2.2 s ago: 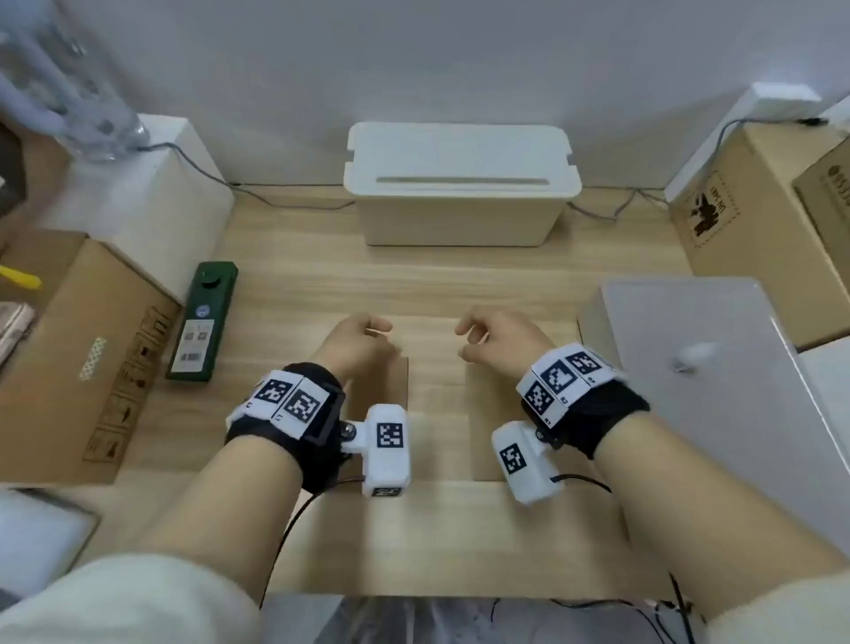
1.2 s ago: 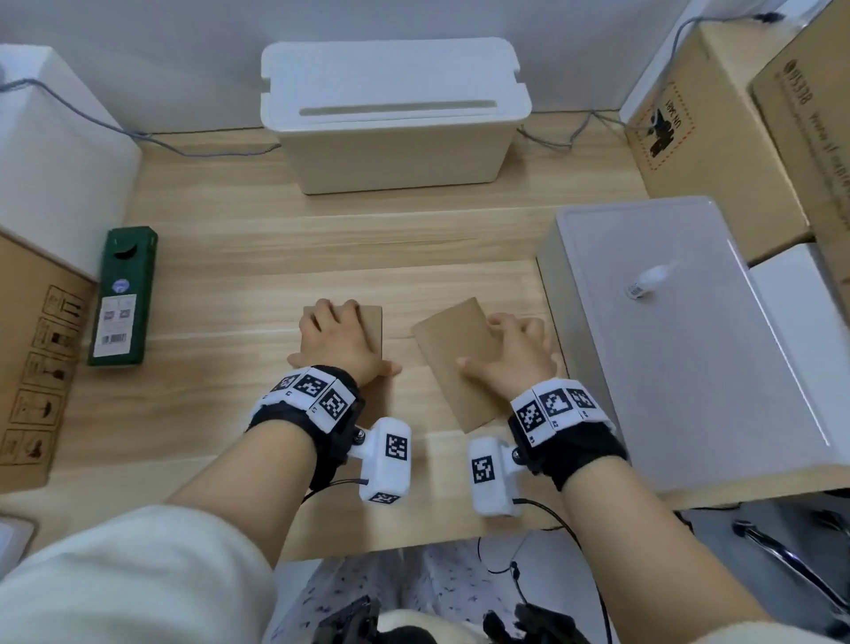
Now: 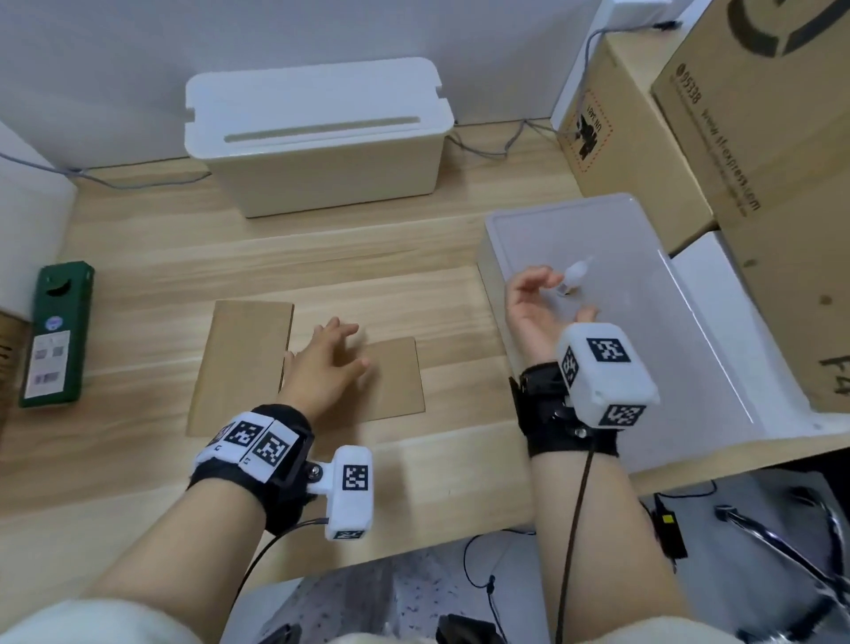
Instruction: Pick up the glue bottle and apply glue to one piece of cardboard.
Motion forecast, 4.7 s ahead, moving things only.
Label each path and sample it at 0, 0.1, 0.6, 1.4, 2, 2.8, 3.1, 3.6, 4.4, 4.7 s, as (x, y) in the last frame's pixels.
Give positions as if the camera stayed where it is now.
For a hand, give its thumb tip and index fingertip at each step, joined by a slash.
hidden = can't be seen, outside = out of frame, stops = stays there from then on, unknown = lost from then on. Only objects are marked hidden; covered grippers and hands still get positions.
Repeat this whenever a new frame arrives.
smaller brown cardboard piece: (356, 381) (358, 380) (361, 378) (323, 393) stops
small glue bottle: (574, 276) (574, 276) (541, 243) (410, 339) (392, 340) (392, 343) (394, 347) (391, 348) (391, 360) (397, 367)
left hand: (367, 358)/(357, 321) (364, 360)/(355, 324) (383, 389)/(362, 332) (362, 412)/(339, 340) stops
right hand: (587, 289)/(552, 269) (570, 282)/(558, 269) (547, 236)/(522, 241) (403, 330)/(404, 339) (371, 339)/(378, 345) (371, 347)/(380, 350) (373, 352)/(380, 354) (371, 352)/(378, 357) (372, 364)/(379, 369) (374, 372)/(383, 378)

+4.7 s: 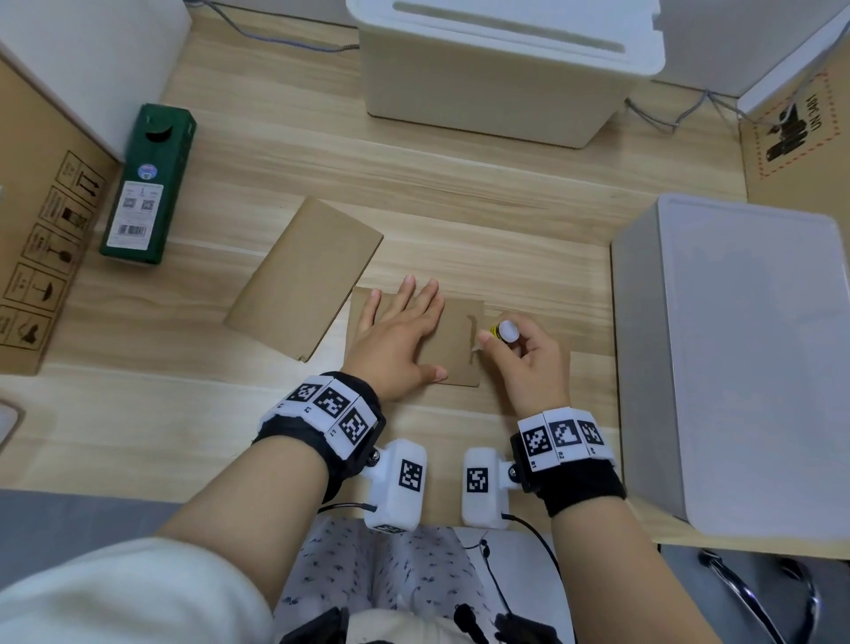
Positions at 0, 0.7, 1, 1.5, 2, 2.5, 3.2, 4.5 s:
small glue bottle: (502, 335) (507, 336) (566, 304) (577, 310) (511, 307) (504, 302) (505, 313) (516, 343)
right hand: (480, 334)/(491, 344) (487, 336)/(501, 349) (554, 304)/(573, 301) (568, 312)/(574, 306) (488, 295)/(492, 306) (483, 295)/(489, 305) (480, 306)/(485, 314) (505, 333)/(502, 342)

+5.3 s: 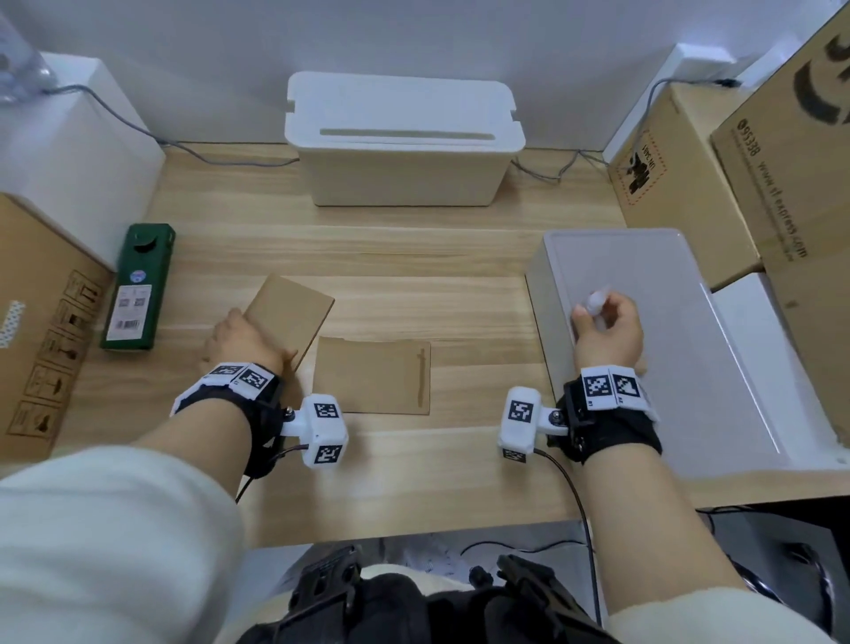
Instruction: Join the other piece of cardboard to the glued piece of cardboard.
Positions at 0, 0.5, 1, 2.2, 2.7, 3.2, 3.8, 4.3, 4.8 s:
larger brown cardboard piece: (272, 335) (282, 282) (444, 276) (455, 335) (447, 332) (445, 332) (446, 331) (439, 303) (427, 264)
smaller brown cardboard piece: (372, 376) (372, 376) (372, 376) (372, 376) (372, 376) (372, 376) (375, 369) (372, 345) (368, 313)
left hand: (296, 353)/(246, 327) (258, 259)/(261, 269) (367, 304)/(373, 269) (404, 378)/(395, 333) (403, 378)/(396, 332) (404, 378)/(396, 331) (403, 376)/(397, 330) (400, 354)/(394, 310) (395, 321)/(389, 279)
right hand: (581, 309)/(594, 296) (607, 254)/(659, 241) (433, 319)/(438, 319) (432, 364)/(440, 390) (420, 364)/(433, 390) (422, 366)/(433, 395) (424, 366)/(436, 391) (418, 341)/(429, 363) (411, 302)/(419, 323)

